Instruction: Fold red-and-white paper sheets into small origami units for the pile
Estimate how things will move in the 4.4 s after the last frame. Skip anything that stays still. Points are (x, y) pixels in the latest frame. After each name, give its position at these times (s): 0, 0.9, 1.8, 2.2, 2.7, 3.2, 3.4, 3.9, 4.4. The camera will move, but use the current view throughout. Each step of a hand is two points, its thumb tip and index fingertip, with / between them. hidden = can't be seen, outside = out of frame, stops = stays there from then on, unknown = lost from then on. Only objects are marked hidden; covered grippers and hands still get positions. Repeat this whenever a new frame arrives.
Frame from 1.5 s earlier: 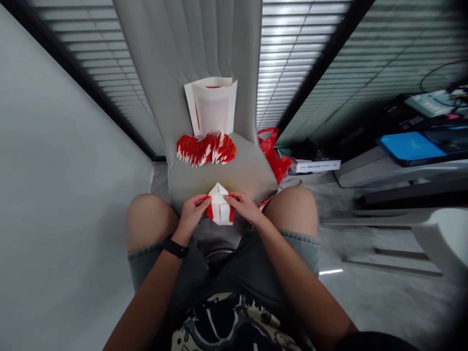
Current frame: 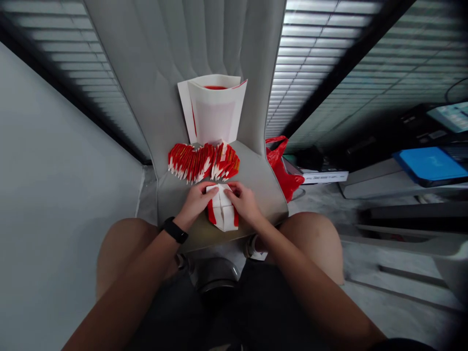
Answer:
red-and-white folded paper with gold patch: (223, 207) (225, 208) (229, 215) (228, 221) (223, 210) (219, 214) stops
left hand: (218, 189)/(217, 186) (217, 187)/(219, 186) (219, 193)/(223, 192) (219, 207)/(220, 208) (206, 213)/(205, 213) (203, 230)/(202, 226) (203, 229)/(204, 225) (205, 232)/(204, 227) (207, 248)/(213, 234)
right hand: (226, 190)/(224, 187) (227, 195)/(218, 189) (227, 196)/(224, 197) (226, 204)/(222, 203) (231, 228)/(226, 217) (215, 240)/(212, 235) (215, 233)/(214, 231) (215, 229)/(216, 228) (216, 230)/(217, 228)

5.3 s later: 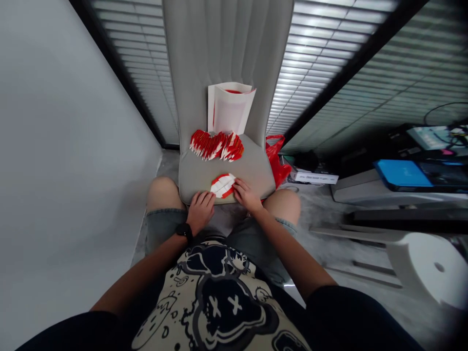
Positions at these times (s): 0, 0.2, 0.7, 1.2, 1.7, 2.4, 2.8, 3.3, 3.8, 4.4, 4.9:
left hand: (213, 207)/(218, 196) (215, 206)/(219, 197) (216, 206)/(220, 197) (227, 209)/(233, 197) (226, 211)/(233, 197) (214, 193)/(212, 186) (213, 194)/(215, 191) (215, 207)/(217, 197) (216, 204)/(220, 199) (218, 197)/(222, 192) (218, 188)/(218, 186)
right hand: (234, 191)/(231, 186) (234, 191)/(231, 186) (233, 199)/(231, 191) (234, 203)/(231, 193) (236, 204)/(231, 193) (235, 191)/(239, 183) (232, 192)/(228, 188) (233, 204)/(229, 194) (233, 202)/(228, 196) (231, 196)/(229, 192) (233, 186)/(230, 184)

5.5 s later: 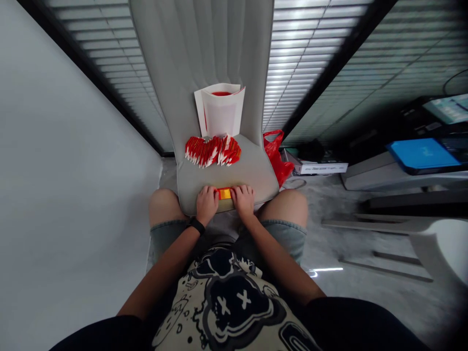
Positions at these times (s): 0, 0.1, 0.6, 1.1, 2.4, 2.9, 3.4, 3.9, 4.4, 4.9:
red-and-white folded paper with gold patch: (225, 194) (226, 193) (226, 193) (228, 188) (226, 184) (228, 181) (229, 179) (230, 179) (229, 182) (229, 183)
left hand: (217, 193)/(217, 192) (217, 192)/(217, 191) (225, 193)/(217, 184) (227, 189)/(227, 192) (224, 182)/(228, 182) (224, 179)/(225, 177) (225, 179)/(226, 176) (224, 178)/(227, 177) (224, 179)/(229, 178) (227, 184)/(229, 184)
right hand: (232, 190)/(233, 188) (231, 189)/(233, 188) (231, 188)/(233, 188) (232, 186)/(231, 182) (232, 183)/(232, 180) (233, 179)/(232, 178) (233, 180)/(232, 178) (232, 179)/(232, 177) (233, 174)/(232, 175) (230, 178)/(229, 179)

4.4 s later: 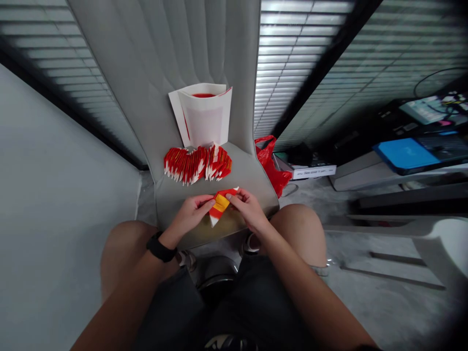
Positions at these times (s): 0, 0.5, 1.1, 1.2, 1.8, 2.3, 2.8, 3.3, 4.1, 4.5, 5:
red-and-white folded paper with gold patch: (222, 204) (222, 205) (221, 205) (220, 202) (215, 196) (214, 196) (213, 194) (214, 195) (216, 198) (220, 208) (221, 207)
left hand: (215, 201)/(221, 199) (218, 207)/(222, 204) (218, 201)/(222, 203) (217, 200)/(219, 199) (213, 197)/(215, 196) (219, 201)/(217, 199) (211, 194)/(213, 197) (213, 192)/(214, 194) (211, 191)/(213, 190) (218, 201)/(223, 200) (220, 200)/(223, 197)
right hand: (226, 194)/(225, 194) (222, 200)/(221, 200) (221, 197)/(222, 199) (221, 197)/(221, 200) (220, 204)/(217, 194) (220, 208)/(216, 195) (220, 207)/(214, 195) (216, 204)/(215, 206) (214, 207)/(214, 205) (222, 198)/(221, 197) (226, 194)/(223, 191)

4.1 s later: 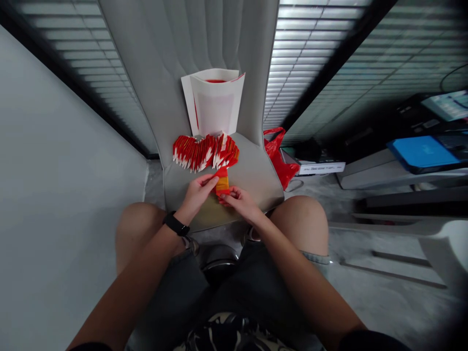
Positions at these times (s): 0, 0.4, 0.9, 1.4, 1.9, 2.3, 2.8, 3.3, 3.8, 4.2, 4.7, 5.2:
red-and-white folded paper with gold patch: (222, 185) (226, 195) (227, 194) (227, 191) (225, 185) (227, 186) (225, 189) (224, 188) (225, 188) (223, 182) (224, 191) (228, 187)
left hand: (218, 178)/(219, 177) (225, 188)/(229, 188) (226, 187)/(229, 185) (225, 184)/(227, 182) (219, 184)/(225, 183) (219, 187)/(225, 185) (219, 185)/(224, 186) (218, 184)/(223, 184) (222, 189)/(226, 186) (220, 184)/(221, 174) (220, 187)/(222, 186) (216, 188)/(220, 185)
right hand: (220, 194)/(221, 192) (229, 185)/(227, 185) (233, 181)/(230, 178) (236, 178)/(232, 176) (233, 186)/(231, 182) (235, 189)/(232, 187) (229, 194)/(228, 190) (231, 189)/(229, 189) (231, 190)/(230, 188) (235, 184)/(235, 185) (230, 187)/(231, 184) (237, 181)/(235, 177)

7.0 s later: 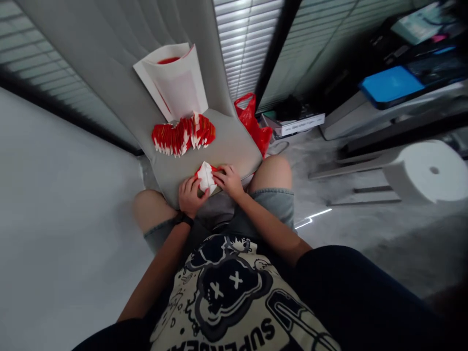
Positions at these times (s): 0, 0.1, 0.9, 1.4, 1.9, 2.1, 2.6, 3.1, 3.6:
red-and-white folded paper with gold patch: (206, 177) (206, 179) (205, 180) (204, 182) (205, 180) (207, 181) (209, 171) (207, 168) (209, 166)
left hand: (207, 190)/(203, 179) (209, 191)/(202, 179) (201, 195)/(200, 187) (207, 195)/(199, 187) (201, 195)/(201, 187) (201, 188)/(198, 182) (200, 161)/(200, 166) (199, 156)/(198, 158) (201, 154)/(199, 161)
right hand: (213, 178)/(211, 173) (214, 177)/(211, 172) (213, 203)/(205, 201) (214, 180)/(211, 170) (219, 169)/(217, 162) (214, 164)/(210, 158) (213, 158)/(210, 151) (205, 151)/(206, 153) (210, 151)/(210, 155)

